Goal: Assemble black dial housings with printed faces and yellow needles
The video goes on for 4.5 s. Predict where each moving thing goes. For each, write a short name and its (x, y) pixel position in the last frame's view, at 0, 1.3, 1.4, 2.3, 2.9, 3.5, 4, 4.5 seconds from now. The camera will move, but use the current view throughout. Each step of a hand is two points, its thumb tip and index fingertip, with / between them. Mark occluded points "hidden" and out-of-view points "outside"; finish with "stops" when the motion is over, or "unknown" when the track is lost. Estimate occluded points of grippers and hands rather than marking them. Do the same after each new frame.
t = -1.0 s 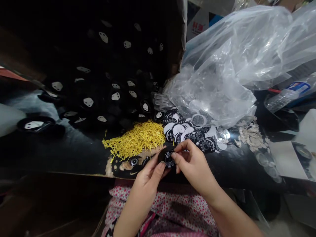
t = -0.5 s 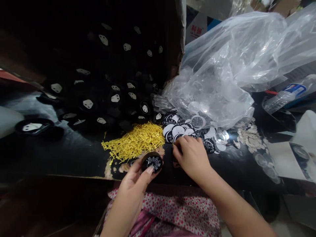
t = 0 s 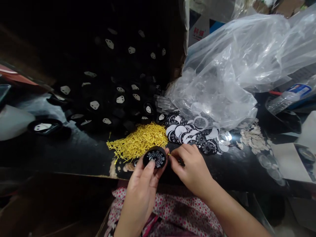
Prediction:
black round dial housing: (155, 157) (166, 160) (165, 159) (187, 125) (191, 83) (170, 156) (174, 168) hidden
printed dial face: (156, 158) (167, 161) (166, 158) (187, 125) (191, 83) (171, 156) hidden hidden
yellow needle: (168, 155) (168, 164) (167, 161) (187, 124) (190, 82) (169, 155) hidden hidden
large clear plastic bag: (235, 69) (235, 69) (235, 69) (251, 61) (239, 60) (233, 67) stops
left hand: (152, 157)/(154, 148) (167, 164)/(167, 152) (167, 163)/(165, 149) (182, 123)/(186, 121) (186, 81)/(192, 82) (162, 157)/(167, 154) (177, 171)/(177, 155) unknown
right hand: (171, 156)/(172, 160) (173, 166)/(176, 172) (173, 162)/(171, 161) (216, 95)/(211, 104) (211, 99)/(208, 94) (185, 147)/(177, 136) (178, 148)/(177, 162) (159, 163)/(158, 169)

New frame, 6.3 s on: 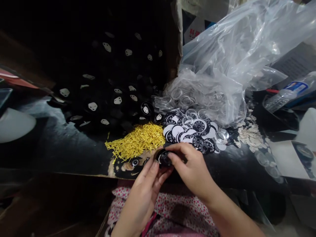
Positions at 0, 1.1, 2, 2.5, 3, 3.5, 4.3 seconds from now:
black round dial housing: (162, 159) (157, 170) (125, 167) (142, 163) (158, 157) (156, 160) (163, 154)
printed dial face: (165, 158) (160, 171) (128, 167) (144, 163) (159, 158) (161, 157) (162, 156)
yellow needle: hidden hidden hidden (159, 159) (159, 161) (160, 166) (162, 156)
left hand: (157, 159)/(159, 151) (158, 170)/(158, 160) (132, 165)/(130, 155) (143, 161)/(141, 148) (159, 162)/(157, 152) (161, 166)/(159, 155) (158, 159)/(157, 149)
right hand: (173, 153)/(168, 150) (166, 165)/(162, 159) (151, 160)/(153, 158) (160, 161)/(162, 165) (165, 161)/(166, 167) (165, 164)/(168, 175) (182, 137)/(180, 136)

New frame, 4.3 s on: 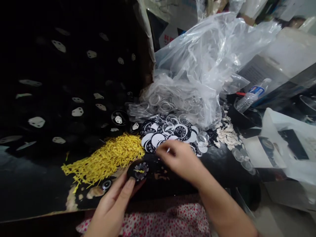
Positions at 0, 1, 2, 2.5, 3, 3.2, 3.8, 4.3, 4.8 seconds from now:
black round dial housing: (138, 171) (132, 171) outside hidden hidden hidden hidden hidden hidden
black round dial housing: hidden hidden hidden (4, 127) (93, 165) (112, 178) (131, 183) (119, 179) (141, 177)
printed dial face: (140, 171) (140, 165) hidden hidden hidden hidden hidden hidden hidden
printed dial face: hidden hidden hidden hidden (173, 155) (173, 157) (170, 150) (147, 171) (144, 177)
left hand: (134, 176)/(134, 163) (134, 167)/(140, 163) unknown
right hand: (160, 146)/(159, 146) (145, 174)/(142, 170) (120, 181)/(121, 189) (124, 195)/(126, 205) (172, 156)/(171, 147) (173, 160)/(171, 147) (177, 148)/(177, 145) (152, 167)/(147, 162) (146, 170)/(148, 166)

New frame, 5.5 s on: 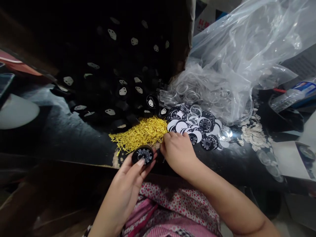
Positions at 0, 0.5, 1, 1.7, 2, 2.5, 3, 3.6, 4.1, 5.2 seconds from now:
black round dial housing: (143, 156) (153, 153) (157, 153) (163, 154) (164, 155) (164, 151) (171, 146) (171, 147) (169, 158) hidden
printed dial face: (144, 156) (154, 153) hidden hidden hidden (164, 151) (172, 147) hidden hidden hidden
yellow needle: hidden (165, 148) (166, 154) (164, 159) (166, 160) (169, 152) (172, 147) hidden hidden hidden
clear round cover: hidden hidden hidden hidden hidden hidden (195, 111) (173, 143) hidden hidden
left hand: (144, 156)/(145, 148) (153, 151)/(156, 143) unknown
right hand: (164, 142)/(166, 143) (168, 149)/(169, 153) (170, 153)/(170, 156) (171, 159)/(173, 166) (169, 161)/(175, 169) (170, 152)/(170, 154) (192, 122)/(193, 111) (181, 141)/(174, 135) (171, 138)/(172, 152) (195, 142)/(194, 134)

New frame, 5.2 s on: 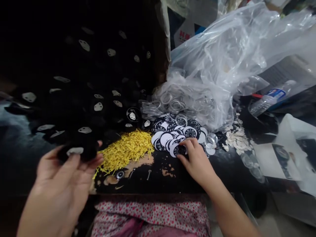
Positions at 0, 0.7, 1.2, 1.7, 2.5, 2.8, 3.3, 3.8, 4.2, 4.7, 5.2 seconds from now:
black round dial housing: (78, 151) (130, 166) (151, 168) (125, 178) (117, 170) (138, 163) (139, 168) (143, 163) (148, 161) (151, 157) (151, 167)
printed dial face: (180, 151) (157, 160) (153, 169) (128, 177) (120, 171) (141, 162) (143, 162) (145, 163) (149, 162) (151, 157) hidden
yellow needle: hidden hidden hidden hidden (140, 165) (139, 167) (141, 174) (145, 165) (147, 161) (150, 157) hidden
clear round cover: hidden hidden hidden hidden hidden hidden hidden hidden hidden (166, 135) (152, 162)
left hand: (78, 153)/(69, 139) (119, 165)/(133, 153) (145, 171)/(148, 158) (128, 182)/(128, 169) (114, 169)/(118, 155) (139, 165)/(139, 154) (143, 172)/(140, 164) (143, 170)/(141, 156) (144, 165)/(145, 157) (142, 157)/(149, 156) (156, 167)/(158, 155)
right hand: (182, 154)/(180, 145) (163, 157)/(160, 154) (156, 161)/(156, 160) (148, 165)/(144, 167) (144, 164)/(145, 168) (146, 165)/(145, 170) (148, 172)/(148, 180) (149, 164)/(148, 165) (155, 158)/(153, 161) (170, 135)/(167, 132) (150, 148)/(156, 158)

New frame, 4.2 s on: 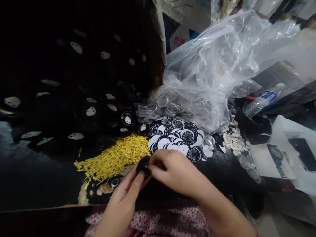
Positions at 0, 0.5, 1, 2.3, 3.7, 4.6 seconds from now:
black round dial housing: (145, 167) (148, 162) (149, 172) hidden hidden hidden
black round dial housing: hidden hidden hidden hidden (148, 169) (111, 180)
printed dial face: hidden hidden hidden (175, 151) (150, 171) (113, 181)
clear round cover: hidden (163, 138) (149, 168) hidden hidden hidden
left hand: (141, 171)/(142, 161) (139, 163)/(146, 161) (154, 173)/(156, 160) unknown
right hand: (152, 162)/(151, 166) (168, 138)/(164, 136) (147, 153)/(153, 163) (175, 154)/(174, 146) (152, 162)/(154, 164) (137, 163)/(142, 164)

